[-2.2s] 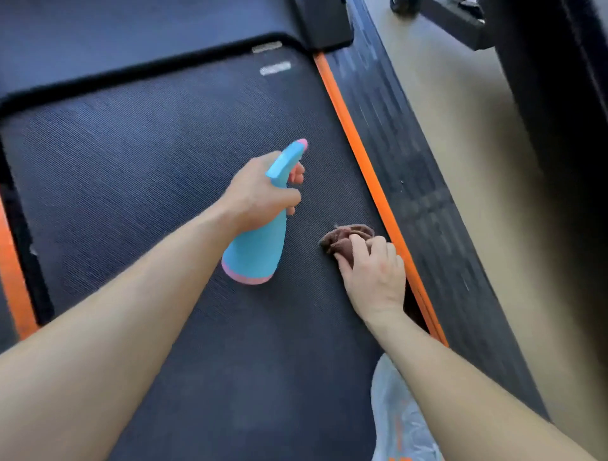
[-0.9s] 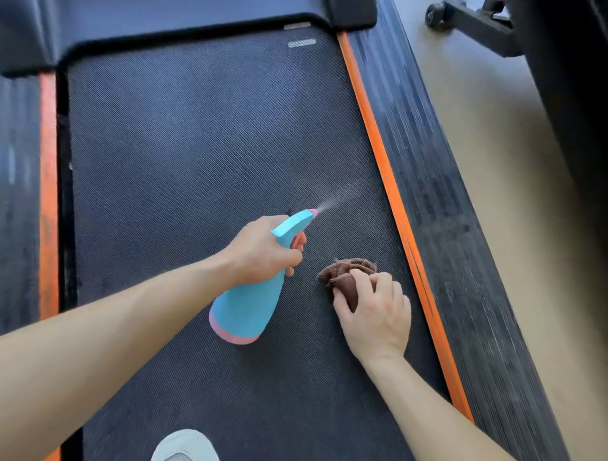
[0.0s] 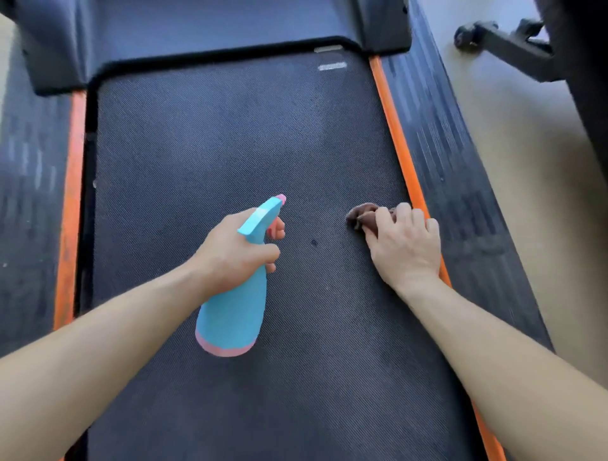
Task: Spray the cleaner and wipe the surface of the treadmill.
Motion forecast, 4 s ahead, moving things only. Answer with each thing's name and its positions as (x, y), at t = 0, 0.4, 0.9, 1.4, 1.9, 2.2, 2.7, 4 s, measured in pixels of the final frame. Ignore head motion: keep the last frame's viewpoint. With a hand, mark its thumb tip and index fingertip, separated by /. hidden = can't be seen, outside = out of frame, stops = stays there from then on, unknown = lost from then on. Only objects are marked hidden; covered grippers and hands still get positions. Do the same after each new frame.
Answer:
blue and pink spray bottle: (239, 285) (237, 299) (241, 303) (226, 311) (208, 320) (206, 325) (202, 339) (115, 390)
crumpled brown cloth: (373, 221) (376, 250) (347, 222) (323, 195) (302, 184) (292, 253) (285, 294) (225, 265)
left hand: (275, 256)/(282, 238) (273, 274)/(285, 253) (279, 278)/(291, 256) (261, 287)/(275, 264) (237, 294)/(254, 259) (244, 303)/(249, 274) (228, 315)/(236, 272) (128, 354)/(129, 287)
right hand: (372, 227)/(391, 225) (370, 263)/(388, 260) (343, 232)/(360, 227) (319, 206)/(338, 199) (295, 196)/(313, 185) (288, 262)/(307, 255) (283, 305)/(301, 297) (221, 279)/(240, 267)

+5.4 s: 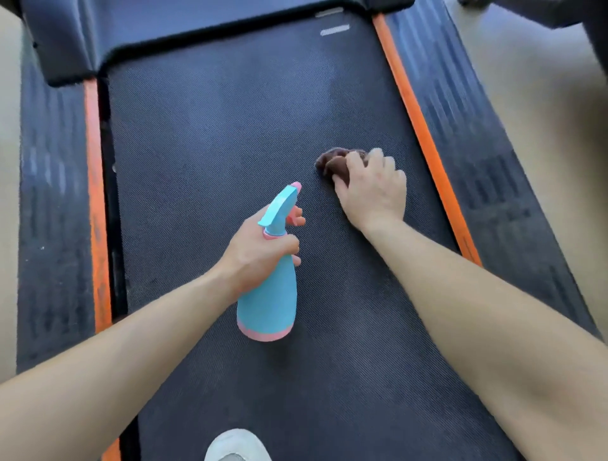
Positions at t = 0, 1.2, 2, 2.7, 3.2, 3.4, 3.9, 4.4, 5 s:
blue and pink spray bottle: (270, 271) (308, 262) (233, 319) outside outside outside (43, 454) (49, 437) (67, 401)
crumpled brown cloth: (344, 164) (413, 228) (332, 270) (245, 297) (190, 283) (147, 245) (139, 264) (136, 286) (182, 266)
left hand: (294, 245)/(307, 208) (337, 244)/(356, 204) (253, 300)/(269, 253) (117, 452)/(138, 388) (117, 456)/(129, 385) (104, 424)/(94, 351) (59, 411)/(57, 360) (57, 400)/(68, 359) (78, 365)/(88, 320)
right hand: (338, 178)/(355, 168) (415, 240)/(429, 243) (326, 284)/(343, 278) (240, 311)/(260, 299) (189, 295)/(202, 276) (135, 261)/(155, 244) (138, 275)/(151, 258) (134, 293)/(145, 276) (186, 277)/(198, 263)

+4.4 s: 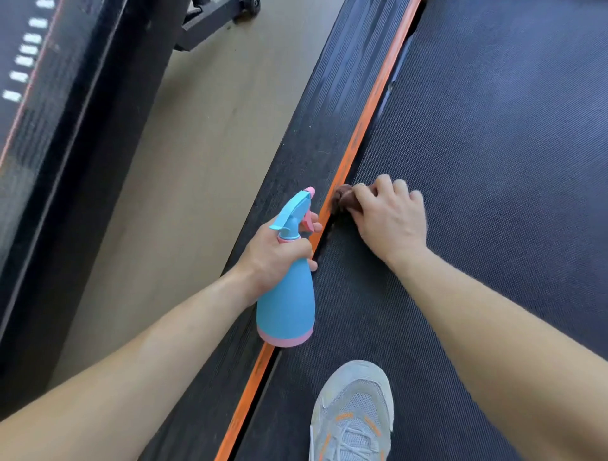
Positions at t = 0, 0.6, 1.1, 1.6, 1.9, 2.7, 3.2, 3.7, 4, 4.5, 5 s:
blue and pink spray bottle: (287, 274) (305, 257) (298, 263) (281, 265) (280, 266) (272, 273) (290, 276) (348, 285) (405, 291) (533, 333) (508, 376)
crumpled brown cloth: (357, 200) (408, 207) (423, 175) (361, 204) (339, 244) (336, 271) (357, 282) (424, 315) (491, 272) outside outside
left hand: (307, 253)/(317, 227) (328, 237)/(341, 207) (320, 242)/(335, 207) (303, 245)/(315, 221) (300, 246)/(311, 220) (293, 252)/(305, 226) (313, 256)/(326, 223) (376, 269)/(397, 233) (443, 280)/(467, 242) (593, 343)/(605, 305) (559, 387)/(580, 357)
right hand: (354, 204)/(368, 196) (405, 219)/(422, 213) (419, 186)/(437, 181) (349, 213)/(362, 209) (346, 246)/(352, 233) (337, 285)/(340, 270) (362, 295)/(362, 279) (431, 331)/(432, 310) (485, 286)/(500, 279) outside outside

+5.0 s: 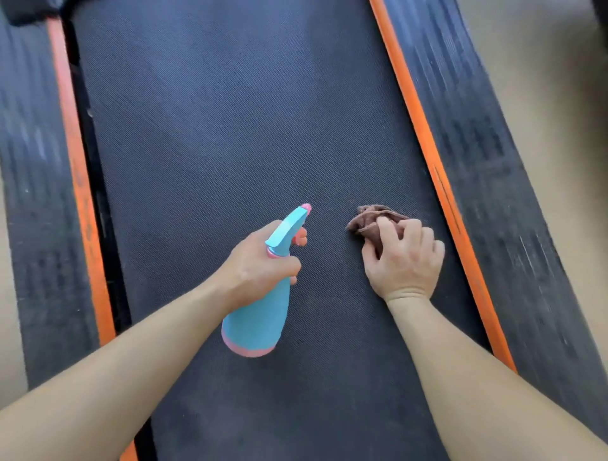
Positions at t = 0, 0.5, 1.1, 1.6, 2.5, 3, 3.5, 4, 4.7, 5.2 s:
blue and pink spray bottle: (265, 287) (296, 356) (320, 398) (302, 355) (276, 341) (261, 351) (294, 348) (300, 342) (288, 340) (283, 349)
crumpled brown cloth: (378, 224) (405, 307) (414, 366) (383, 211) (347, 293) (344, 311) (415, 329) (420, 268) (423, 289) (372, 321)
left hand: (290, 270)/(308, 237) (332, 345)/(347, 306) (359, 386)/(367, 365) (335, 340)/(347, 298) (305, 321)/(318, 285) (289, 335)/(303, 295) (325, 334)/(341, 290) (331, 330)/(346, 292) (318, 323)/(332, 289) (311, 334)/(323, 294)
right hand: (371, 235)/(384, 223) (400, 326)/(415, 310) (402, 387)/(419, 370) (379, 221)/(393, 210) (351, 307)/(357, 291) (348, 326)/(354, 308) (411, 348)/(424, 331) (417, 288)/(435, 284) (423, 306)/(441, 305) (370, 340)/(385, 332)

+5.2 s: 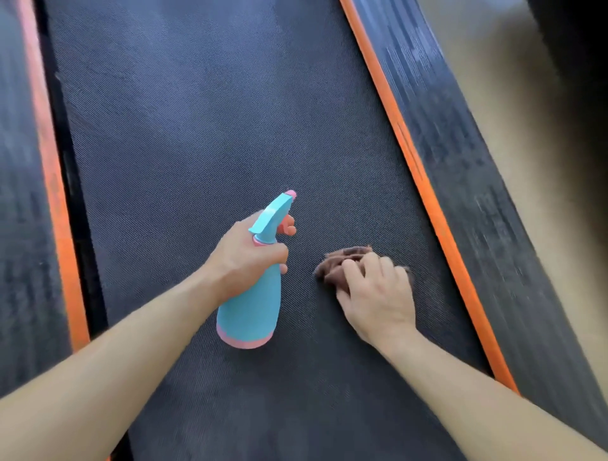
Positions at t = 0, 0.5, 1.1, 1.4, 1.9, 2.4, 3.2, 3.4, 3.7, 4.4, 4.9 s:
blue and pink spray bottle: (255, 277) (180, 347) outside (96, 458) outside outside (51, 455) (54, 456) (54, 455) (54, 458) outside
crumpled brown cloth: (346, 267) (276, 289) (209, 323) (204, 262) (227, 332) (119, 273) (114, 269) (116, 297) (115, 296) (151, 322) (126, 311)
left hand: (282, 257)/(294, 226) (208, 325)/(226, 271) (106, 425)/(135, 352) (119, 417)/(133, 357) (121, 423)/(124, 401) (68, 430)/(75, 374) (55, 415)/(63, 372) (55, 414)/(59, 359) (57, 414)/(64, 367) (65, 411)/(69, 368) (48, 422)/(55, 365)
right hand: (344, 286)/(358, 276) (271, 310)/(287, 300) (217, 344)/(220, 321) (207, 279)/(217, 264) (225, 351)/(238, 329) (124, 289)/(133, 267) (119, 279)/(119, 258) (124, 314)/(124, 296) (117, 305)/(115, 286) (163, 339)/(165, 319) (138, 327)/(136, 310)

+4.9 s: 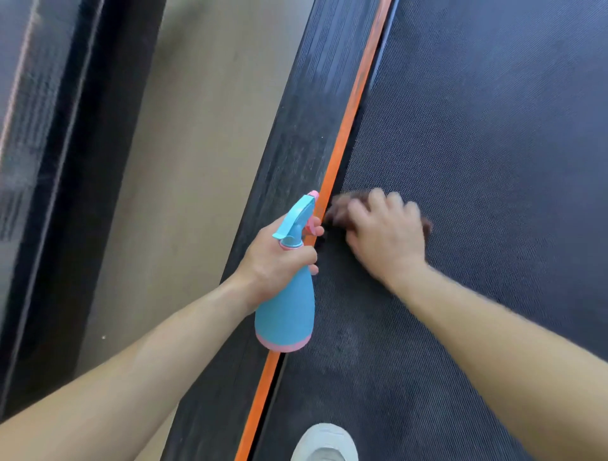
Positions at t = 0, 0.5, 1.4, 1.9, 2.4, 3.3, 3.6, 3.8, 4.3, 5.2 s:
blue and pink spray bottle: (287, 279) (261, 287) (267, 286) (305, 286) (328, 274) (301, 265) (362, 275) (418, 274) (518, 304) (503, 423)
crumpled brown cloth: (355, 211) (341, 234) (339, 219) (422, 165) (439, 178) (353, 282) (463, 250) (534, 305) (602, 334) outside
left hand: (310, 256)/(323, 220) (283, 262)/(294, 222) (290, 262)/(303, 227) (330, 265)/(347, 223) (356, 257)/(376, 221) (324, 244)/(337, 208) (395, 264)/(424, 219) (458, 271)/(481, 240) (566, 316)/(593, 292) (555, 443)/(597, 419)
right hand: (356, 229)/(364, 215) (337, 250)/(343, 238) (340, 230)/(347, 214) (417, 176)/(435, 166) (431, 190)/(450, 182) (360, 295)/(362, 277) (460, 266)/(476, 256) (531, 321)/(547, 306) (590, 351)/outside outside

